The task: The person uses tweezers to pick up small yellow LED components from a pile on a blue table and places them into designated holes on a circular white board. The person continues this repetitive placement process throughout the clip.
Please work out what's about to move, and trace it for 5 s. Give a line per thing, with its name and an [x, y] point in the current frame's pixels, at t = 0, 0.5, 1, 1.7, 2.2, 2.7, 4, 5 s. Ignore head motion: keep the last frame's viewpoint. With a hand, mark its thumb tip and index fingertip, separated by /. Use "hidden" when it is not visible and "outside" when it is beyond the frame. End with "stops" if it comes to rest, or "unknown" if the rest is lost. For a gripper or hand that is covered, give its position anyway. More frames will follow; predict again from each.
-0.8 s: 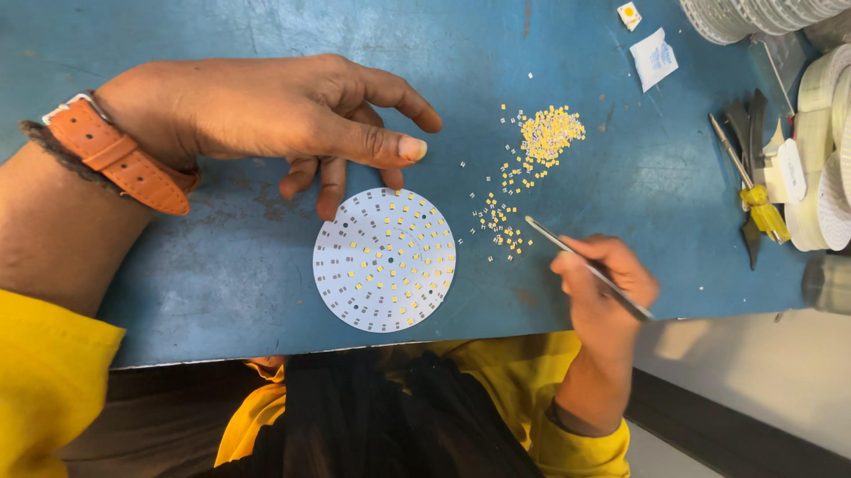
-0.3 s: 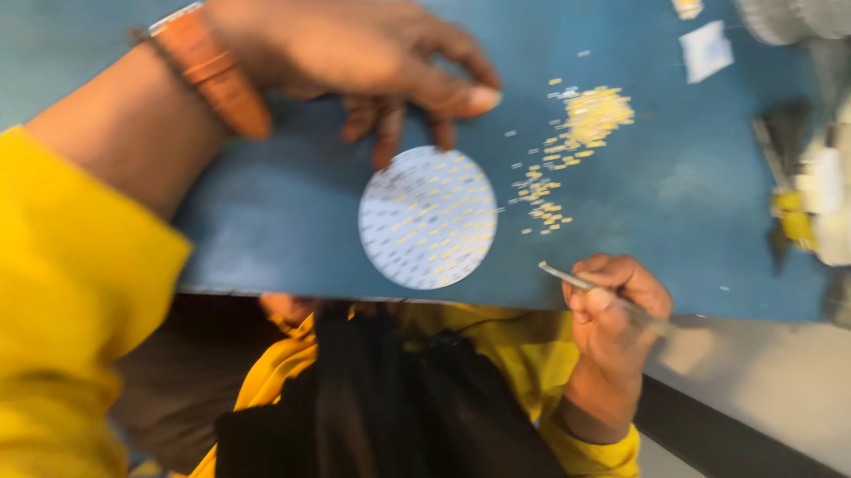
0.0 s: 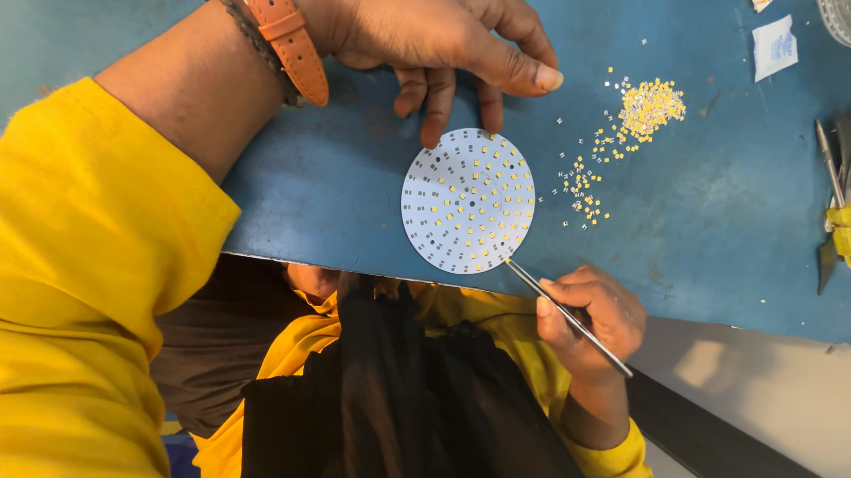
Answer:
metal tweezers: [569, 317] [552, 323] [626, 299] [614, 293] [621, 298] [574, 304] [634, 287] [642, 284]
small yellow LED chip: [594, 222] [594, 222] [594, 222] [594, 222] [591, 227] [514, 246] hidden hidden
left hand: [540, 85]/[532, 70] [535, 91]/[528, 72] [502, 103]/[518, 82] [489, 109]/[507, 85] [499, 108]/[518, 84] [535, 94]/[534, 78] [495, 109]/[512, 85] [495, 113]/[513, 85]
right hand: [536, 293]/[555, 288] [522, 295]/[540, 291] [603, 274]/[616, 267] [588, 273]/[606, 261] [597, 274]/[611, 268] [534, 286]/[551, 271] [605, 267]/[622, 258] [613, 263]/[627, 254]

